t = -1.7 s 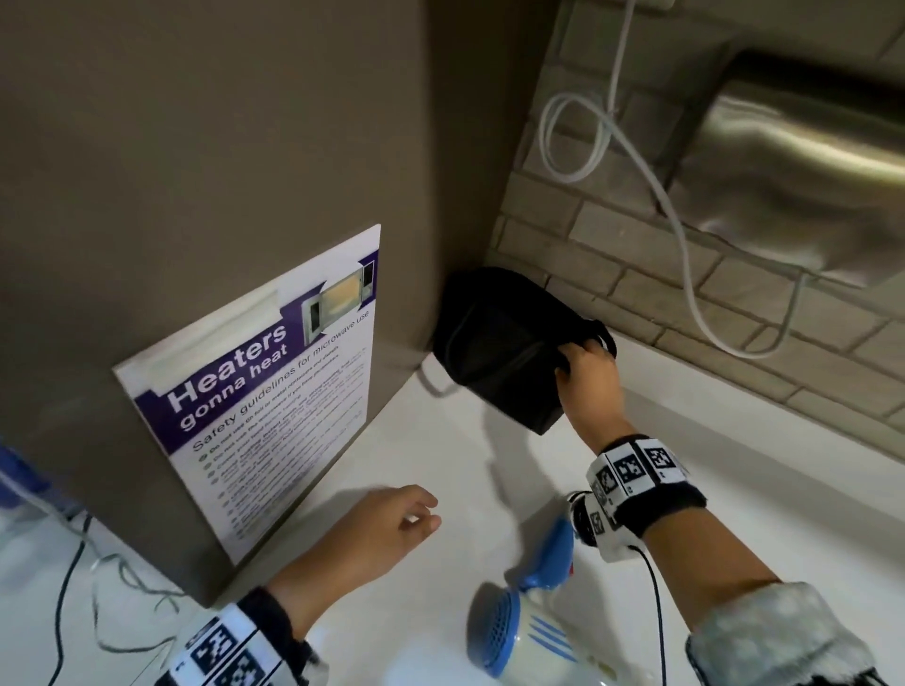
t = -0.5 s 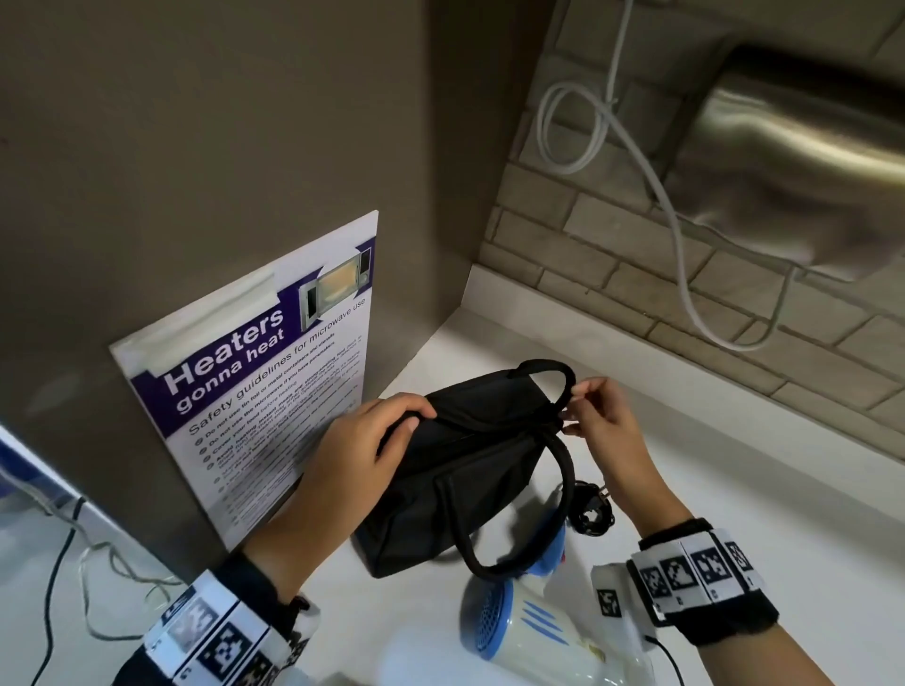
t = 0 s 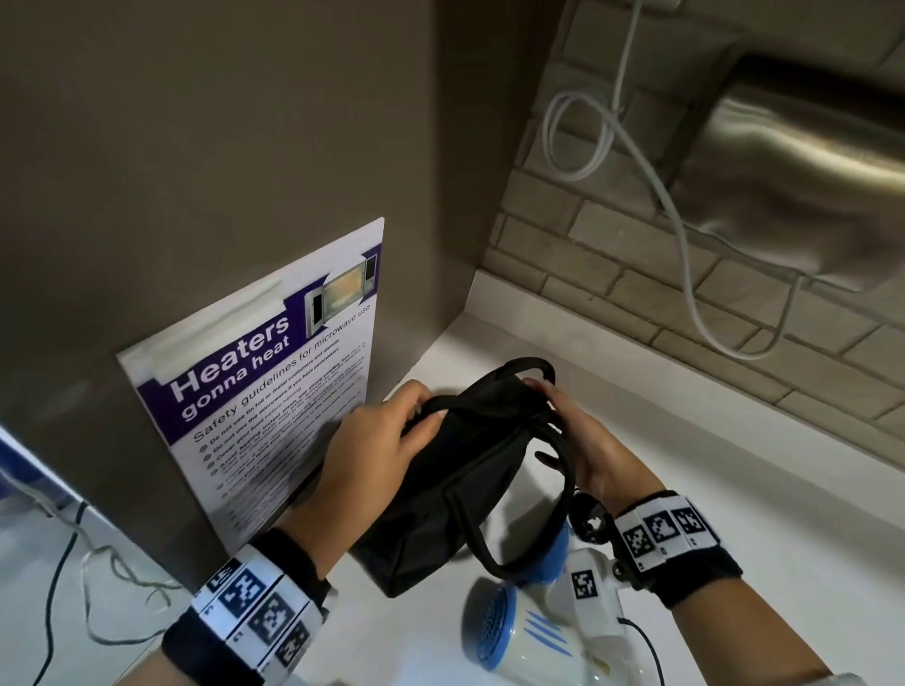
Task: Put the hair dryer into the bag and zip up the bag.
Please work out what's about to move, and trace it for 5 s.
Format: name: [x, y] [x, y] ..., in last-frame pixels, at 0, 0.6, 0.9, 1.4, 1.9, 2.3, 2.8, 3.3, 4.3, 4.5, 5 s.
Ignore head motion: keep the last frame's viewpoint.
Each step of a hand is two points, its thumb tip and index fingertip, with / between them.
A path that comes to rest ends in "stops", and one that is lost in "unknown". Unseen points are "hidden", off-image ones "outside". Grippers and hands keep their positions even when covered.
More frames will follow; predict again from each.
black zippered handbag: [452, 478] [450, 480] [452, 485] [450, 480] [448, 435] [473, 428] [472, 428] [472, 428] [487, 402] [463, 400] [454, 450]
white and blue hair dryer: [540, 636] [540, 636] [540, 636] [540, 636] [540, 636] [540, 636] [580, 656] [584, 627] [558, 475] [562, 443] [550, 374]
left hand: [446, 414]/[433, 408] [418, 399]/[419, 388] [431, 422]/[450, 409] [442, 403]/[425, 422] [445, 374]/[427, 390] [464, 396]/[461, 378] [580, 671]/[581, 622] [562, 678]/[600, 592] [520, 415]/[514, 396] [462, 404]/[437, 366] [421, 391]/[423, 394]
right hand: [542, 383]/[517, 389] [533, 390]/[530, 382] [547, 388]/[531, 384] [476, 441]/[467, 442] [406, 552]/[389, 558] [566, 494]/[553, 479] [598, 556]/[596, 520] [591, 524]/[607, 509] [582, 547]/[560, 487] [582, 512]/[582, 449] [590, 422]/[630, 382]

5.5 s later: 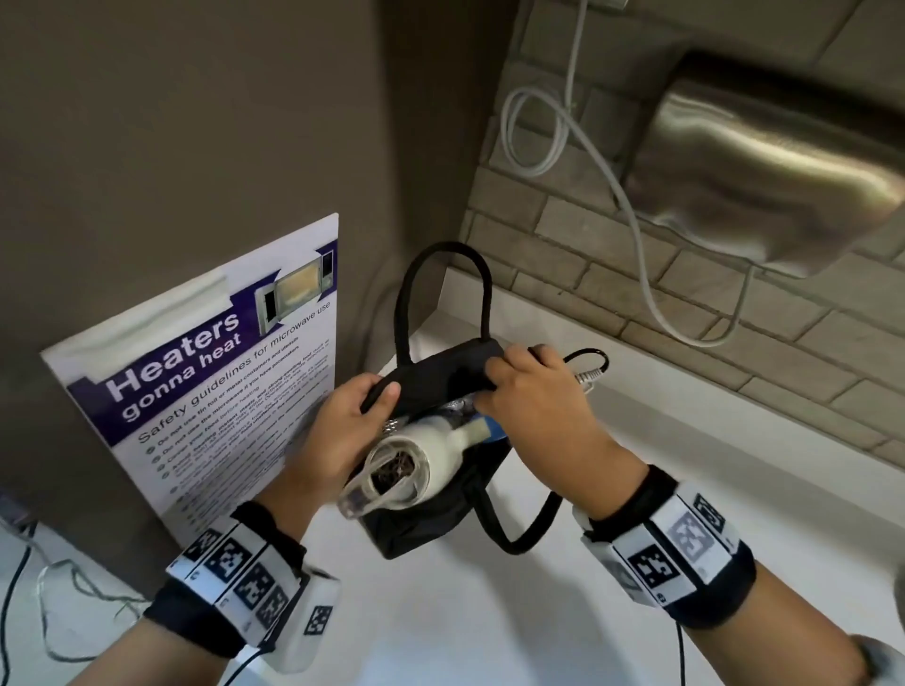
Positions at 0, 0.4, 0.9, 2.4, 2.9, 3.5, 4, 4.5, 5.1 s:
black zippered handbag: [438, 453] [446, 473] [433, 468] [420, 459] [422, 460] [429, 453] [433, 451] [441, 463] [445, 464]
white and blue hair dryer: [421, 460] [410, 470] [401, 468] hidden [427, 407] [427, 407] [427, 407] hidden hidden
left hand: [397, 385]/[399, 401] [419, 397]/[413, 408] [402, 390]/[408, 398] [375, 391]/[371, 378] [393, 403]/[386, 391] [347, 471]/[348, 473] [366, 434]/[370, 460] [409, 410]/[401, 437] [392, 443]/[402, 419]
right hand: [524, 451]/[498, 432] [498, 453]/[454, 428] [457, 475]/[427, 447] [455, 413]/[452, 424] [447, 416]/[471, 398] [494, 375]/[495, 370] [502, 388]/[499, 380] [408, 424]/[412, 405] [410, 432]/[402, 434]

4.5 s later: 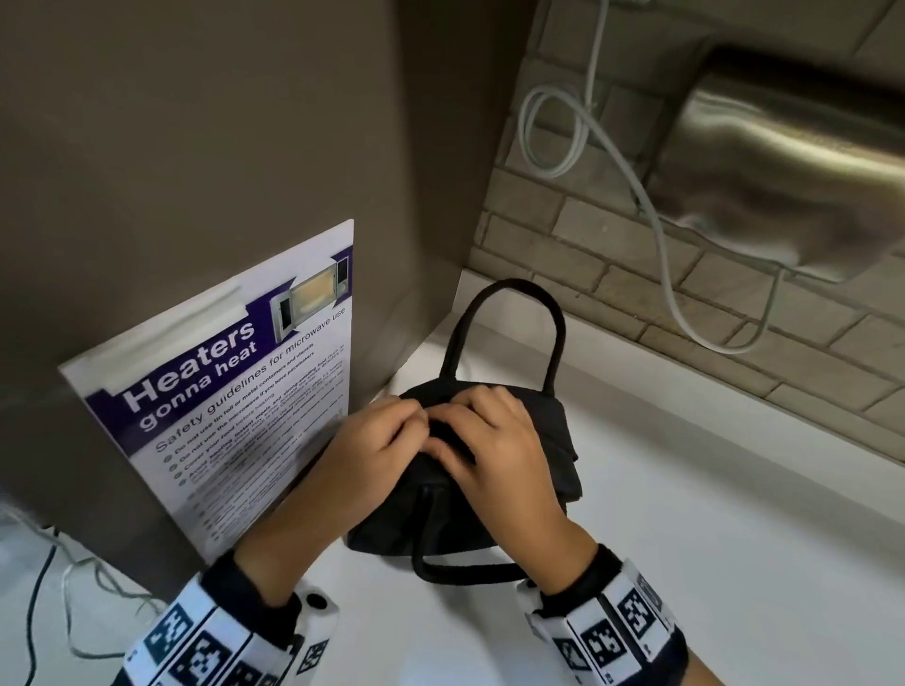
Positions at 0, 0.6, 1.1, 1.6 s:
left hand: [424, 418]/[416, 446] [406, 450]/[417, 426] [420, 435]/[414, 428] [407, 431]/[405, 426]
right hand: [422, 433]/[427, 413] [424, 441]/[417, 442] [438, 431]/[441, 438] [584, 426]/[591, 446]

